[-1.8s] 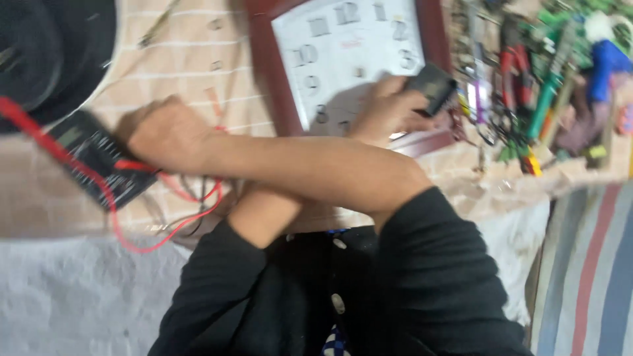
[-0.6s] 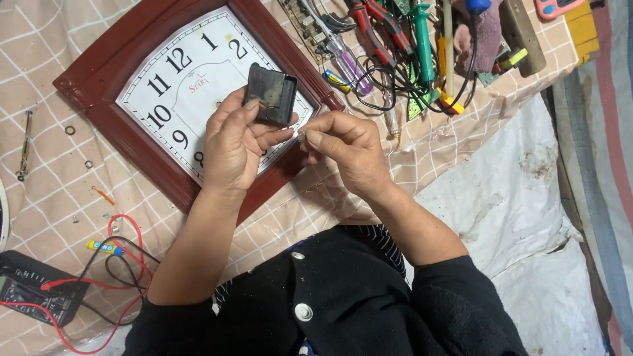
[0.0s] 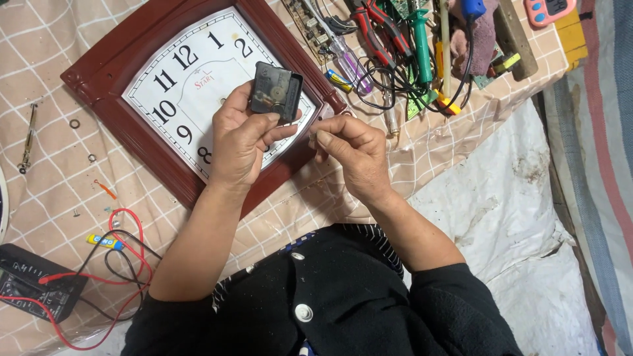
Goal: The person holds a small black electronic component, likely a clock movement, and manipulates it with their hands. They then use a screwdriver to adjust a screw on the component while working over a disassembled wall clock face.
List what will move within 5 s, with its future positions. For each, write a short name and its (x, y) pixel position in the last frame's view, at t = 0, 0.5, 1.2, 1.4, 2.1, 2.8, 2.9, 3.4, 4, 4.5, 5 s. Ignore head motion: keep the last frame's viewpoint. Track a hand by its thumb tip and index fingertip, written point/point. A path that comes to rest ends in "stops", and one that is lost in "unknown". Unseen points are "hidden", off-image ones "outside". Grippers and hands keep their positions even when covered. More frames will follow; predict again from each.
black clock movement: (276, 93) (284, 98) (299, 87) (261, 90) (271, 102) (288, 111) (288, 113) (286, 116) (276, 112) (254, 97) (256, 96)
tiny metal contact piece: (313, 134) (292, 138) hidden hidden (134, 204) stops
left hand: (277, 116)/(270, 86) (285, 118)/(278, 91) (299, 100)/(294, 82) (263, 105)/(255, 82) (263, 109)/(265, 94) (287, 136)/(283, 99) (290, 134)/(287, 98) (288, 125)/(285, 102) (273, 117)/(272, 104) (254, 107)/(253, 85) (256, 104)/(253, 84)
right hand: (316, 134)/(311, 128) (300, 143)/(292, 139) (116, 185)/(121, 181) (72, 192)/(84, 198) (289, 114)/(290, 75) (302, 140)/(313, 87) (293, 148)/(317, 79) (289, 148)/(310, 93) (291, 140)/(308, 83) (410, 55)/(415, 26) (419, 63)/(425, 28)

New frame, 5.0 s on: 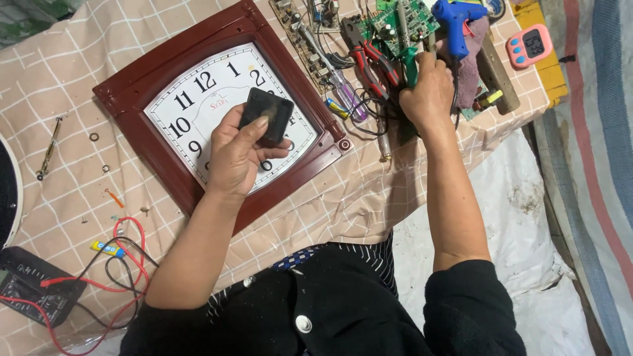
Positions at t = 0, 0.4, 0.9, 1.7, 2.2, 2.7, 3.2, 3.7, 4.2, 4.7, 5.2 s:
green-handled soldering iron: (409, 59) (421, 59) (422, 84) (400, 127) (350, 156) (355, 158) (352, 157) (336, 172) (347, 172) (356, 160) (361, 157)
left hand: (267, 122)/(265, 104) (265, 121)/(263, 110) (259, 115)/(260, 113) (256, 114)/(251, 89) (260, 117)/(243, 85) (269, 123)/(252, 88) (266, 123)/(251, 87) (260, 117)/(241, 83) (271, 123)/(254, 87) stops
right hand: (416, 93)/(421, 63) (418, 87)/(427, 58) (425, 108)/(427, 85) (405, 149)/(407, 125) (366, 180)/(360, 161) (373, 182)/(365, 164) (371, 179)/(362, 162) (361, 192)/(351, 172) (372, 192)/(358, 168) (378, 183)/(367, 161) (380, 176)/(370, 157)

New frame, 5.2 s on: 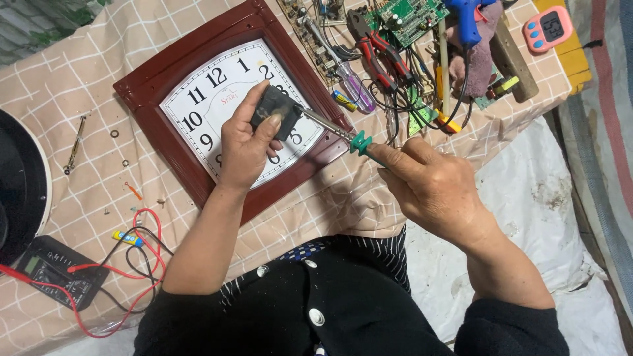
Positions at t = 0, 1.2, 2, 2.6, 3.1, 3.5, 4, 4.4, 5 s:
black clock movement: (277, 112) (275, 114) (252, 104) (247, 99) (256, 102) (252, 100) (246, 90) (244, 53) (249, 59)
green-handled soldering iron: (362, 144) (446, 65) (431, 81) (343, 139) (344, 139) (340, 137) (339, 137) (334, 136) (328, 139)
left hand: (278, 118)/(263, 83) (275, 118)/(265, 88) (247, 102)/(244, 81) (245, 103)/(234, 73) (255, 109)/(237, 74) (252, 105)/(235, 72) (246, 97)/(226, 58) (247, 62)/(224, 12) (254, 73)/(239, 21)
right hand: (384, 165)/(374, 146) (450, 84)/(448, 65) (438, 107)/(437, 84) (360, 163)/(352, 146) (361, 164)/(353, 147) (357, 163)/(349, 146) (358, 160)/(351, 139) (356, 162)/(348, 140) (357, 161)/(342, 145)

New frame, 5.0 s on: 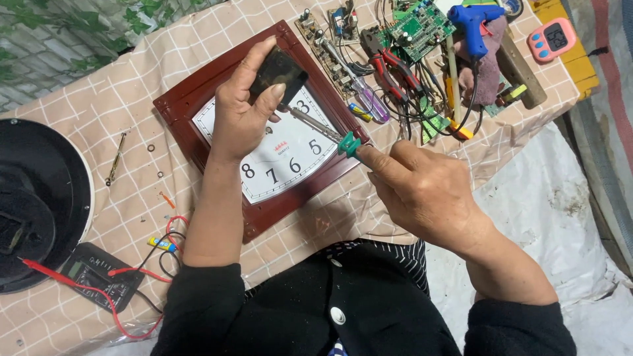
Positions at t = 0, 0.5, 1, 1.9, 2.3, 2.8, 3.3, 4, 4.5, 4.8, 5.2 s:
black clock movement: (279, 76) (279, 80) (277, 77) (268, 77) (275, 74) (274, 78) (262, 80) (258, 70) (263, 75) (263, 75) (258, 70)
green-handled soldering iron: (350, 145) (343, 145) (342, 145) (398, 114) (463, 68) (449, 71) (445, 75) (442, 77) (438, 79) (438, 79) (420, 90)
left hand: (283, 88)/(271, 44) (283, 89)/(273, 48) (282, 88)/(269, 46) (269, 76)/(250, 43) (269, 76)/(266, 49) (261, 76)/(265, 59) (248, 75)/(261, 55) (244, 66)/(244, 55) (256, 70)/(246, 63) (256, 69)/(247, 68) (252, 62)/(249, 53)
right hand: (378, 164)/(364, 150) (376, 166)/(354, 149) (378, 166)/(352, 149) (414, 145)/(412, 117) (469, 92)/(471, 68) (455, 89)/(452, 70) (451, 89)/(448, 74) (444, 97)/(445, 79) (441, 99)/(441, 81) (441, 100)/(443, 80) (426, 121)/(426, 94)

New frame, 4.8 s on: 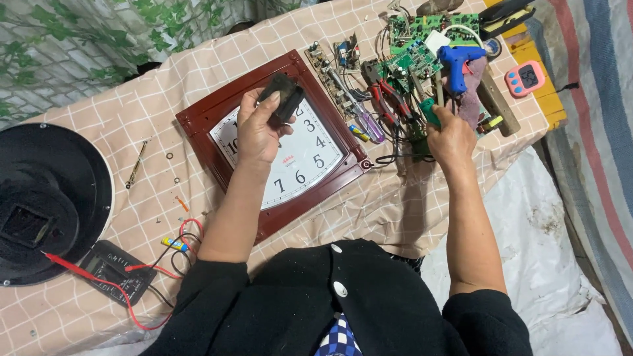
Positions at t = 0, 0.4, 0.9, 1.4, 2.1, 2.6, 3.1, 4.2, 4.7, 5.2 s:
black clock movement: (281, 98) (278, 95) (276, 93) (288, 97) (289, 98) (291, 99) (298, 103) (308, 111) stops
green-handled soldering iron: (428, 107) (413, 116) (358, 143) (361, 144) (355, 150) (357, 151) (367, 149) (382, 153) stops
left hand: (276, 94)/(267, 91) (274, 88)/(271, 80) (274, 93)/(264, 74) (288, 100)/(276, 77) (289, 101)/(278, 78) (291, 103)/(280, 79) (302, 109)/(292, 86) (310, 114)/(303, 92) stops
right hand: (430, 125)/(433, 108) (417, 144)/(418, 122) (370, 166)/(364, 151) (372, 165)/(366, 149) (367, 172)/(361, 155) (366, 176)/(359, 155) (375, 170)/(371, 152) (378, 180)/(374, 157) stops

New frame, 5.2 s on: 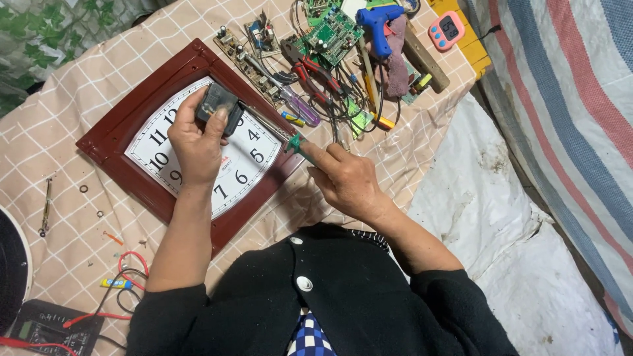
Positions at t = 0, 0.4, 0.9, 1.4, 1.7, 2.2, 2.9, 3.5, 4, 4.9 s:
black clock movement: (221, 108) (218, 109) (219, 110) (218, 108) (211, 106) (208, 105) (221, 109) (240, 120) (247, 127) (214, 110)
green-handled soldering iron: (296, 144) (294, 143) (295, 144) (294, 144) (330, 100) (357, 35) (346, 31) (350, 40) stops
left hand: (223, 110)/(209, 91) (221, 109)/(207, 91) (221, 108)/(207, 91) (219, 107)/(207, 90) (206, 104)/(205, 94) (205, 107)/(194, 85) (210, 108)/(216, 92) (230, 119)/(233, 91) (221, 117)/(243, 98) (204, 111)/(206, 96)
right hand: (312, 168)/(302, 146) (311, 168)/(302, 146) (312, 167)/(304, 148) (314, 166)/(305, 146) (341, 123)/(337, 101) (365, 51)/(363, 29) (340, 57)/(346, 25) (251, 141)/(247, 80) (257, 147)/(256, 108) (283, 134)/(281, 108)

